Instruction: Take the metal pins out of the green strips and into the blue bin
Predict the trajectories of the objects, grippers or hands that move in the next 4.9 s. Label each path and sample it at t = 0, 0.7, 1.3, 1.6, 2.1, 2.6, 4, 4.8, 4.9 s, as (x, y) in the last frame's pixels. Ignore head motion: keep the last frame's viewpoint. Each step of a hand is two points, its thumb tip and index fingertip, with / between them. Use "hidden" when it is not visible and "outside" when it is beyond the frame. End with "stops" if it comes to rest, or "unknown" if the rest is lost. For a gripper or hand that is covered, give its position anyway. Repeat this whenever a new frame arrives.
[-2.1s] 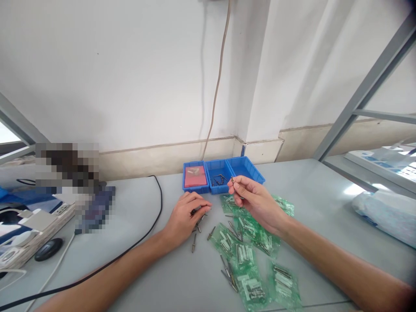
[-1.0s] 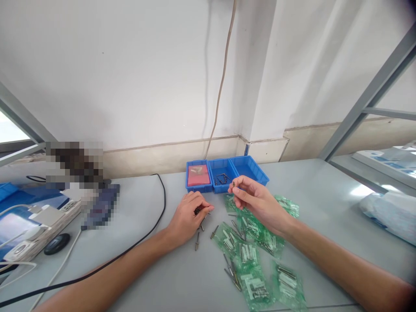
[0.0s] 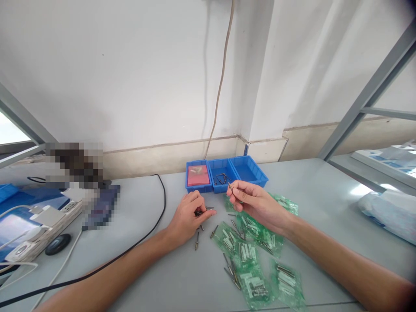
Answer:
small metal pin: (229, 185) (228, 187) (236, 180) (230, 187) (231, 186) (233, 183) (236, 179) (231, 186) (226, 194)
left hand: (214, 209)/(201, 215) (212, 206)/(201, 214) (206, 200)/(207, 212) (211, 205)/(200, 213) (211, 204)/(200, 212) (207, 197)/(202, 207) (203, 192)/(200, 203) (211, 204)/(204, 209) (211, 207)/(205, 211)
right hand: (233, 188)/(232, 196) (232, 188)/(230, 196) (237, 181)/(234, 186) (232, 190)/(233, 193) (234, 188)/(233, 193) (234, 185)/(233, 190) (238, 178)/(236, 185) (231, 187)/(231, 184) (228, 195)/(225, 194)

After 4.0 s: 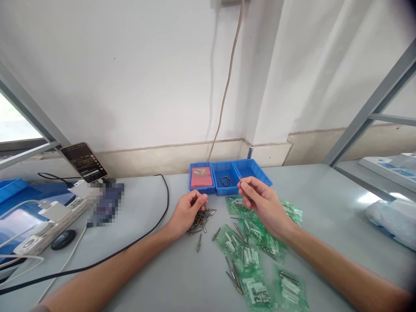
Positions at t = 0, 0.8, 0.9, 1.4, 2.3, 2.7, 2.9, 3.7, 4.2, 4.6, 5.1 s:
small metal pin: (240, 182) (234, 189) (229, 197) (225, 207) (234, 194) (233, 194) (235, 193) (240, 188) (239, 187) (237, 185) (235, 186)
bunch of metal pins: (200, 220) (200, 220) (200, 220) (203, 216) (206, 215) (207, 220) (206, 219) (206, 221) (205, 217) stops
left hand: (207, 194)/(203, 205) (214, 206)/(206, 211) (214, 209)/(207, 213) (217, 214)/(213, 217) (217, 217)/(215, 213) (220, 229)/(218, 216) (217, 223)/(216, 215) (217, 232)/(217, 216) (213, 220)/(217, 216) (213, 218)/(216, 216) (212, 215)/(217, 212)
right hand: (242, 181)/(240, 188) (234, 189)/(234, 187) (231, 198)/(228, 197) (228, 209)/(227, 213) (237, 188)/(242, 195) (236, 186)/(238, 194) (238, 185)/(240, 192) (239, 182)/(241, 191) (238, 182)/(240, 190) (240, 182)/(234, 185) (237, 185)/(233, 186)

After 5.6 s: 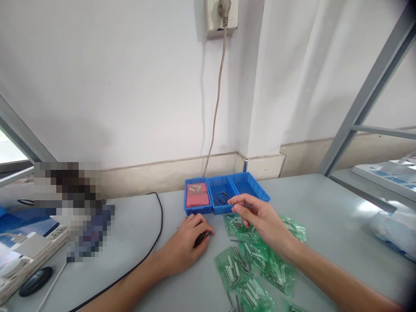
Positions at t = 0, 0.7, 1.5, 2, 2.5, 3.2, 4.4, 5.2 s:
left hand: (207, 237)/(214, 236) (208, 238)/(216, 234) (206, 237)/(210, 232) (205, 234)/(210, 235) (208, 235)/(215, 234) (206, 236)/(207, 228) (209, 236)/(215, 232) (212, 239)/(209, 239)

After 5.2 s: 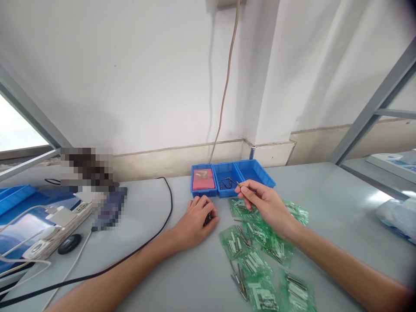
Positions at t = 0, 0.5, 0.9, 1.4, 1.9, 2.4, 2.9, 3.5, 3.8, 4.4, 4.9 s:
small metal pin: (238, 185) (237, 185) (237, 185) (237, 186) (237, 186) (237, 186) (238, 185) (237, 185) (237, 186) (237, 187) (232, 194)
left hand: (217, 218)/(215, 218) (212, 214)/(216, 216) (220, 221)/(214, 220) (219, 220)/(215, 219) (218, 220)/(214, 218) (213, 217)/(216, 215) (216, 218)/(212, 221) (217, 220)/(209, 225) stops
right hand: (240, 185)/(238, 193) (240, 186)/(237, 193) (240, 187)/(237, 193) (240, 187)/(236, 194) (239, 187)/(236, 194) (240, 187)/(235, 194) (241, 187)/(236, 193) (240, 186)/(236, 193) (240, 186)/(236, 192) (240, 190)/(238, 194) (234, 197)/(237, 200)

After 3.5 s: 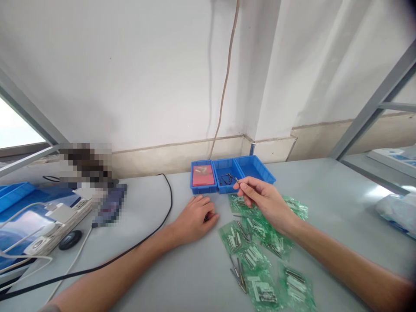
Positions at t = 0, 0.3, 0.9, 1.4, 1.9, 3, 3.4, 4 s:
small metal pin: (237, 181) (237, 182) (237, 182) (231, 190) (233, 188) (242, 179) (240, 181) (243, 178)
right hand: (240, 182)/(236, 189) (239, 182)/(236, 188) (239, 185)/(238, 190) (234, 193)/(237, 195) (235, 191)/(238, 194) (245, 180)/(242, 190) stops

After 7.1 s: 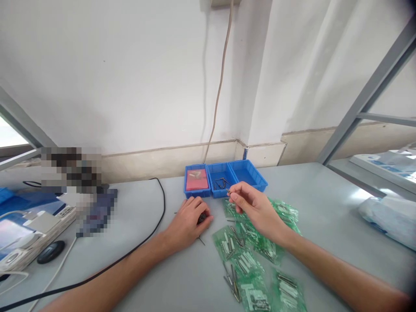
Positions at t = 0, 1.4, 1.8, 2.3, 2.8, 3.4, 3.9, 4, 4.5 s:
small metal pin: (229, 194) (232, 184) (223, 198) (233, 188) hidden hidden hidden hidden hidden
left hand: (211, 217)/(207, 218) (211, 217)/(207, 218) (211, 217)/(208, 218) (208, 214)/(209, 216) (207, 212)/(207, 212) (205, 207)/(205, 212) stops
right hand: (231, 192)/(230, 197) (234, 187)/(233, 192) (229, 198)/(230, 202) (235, 185)/(232, 186) (220, 226)/(213, 228) (213, 279)/(194, 249) (212, 275)/(195, 250) (212, 274)/(195, 249) (214, 246)/(206, 240)

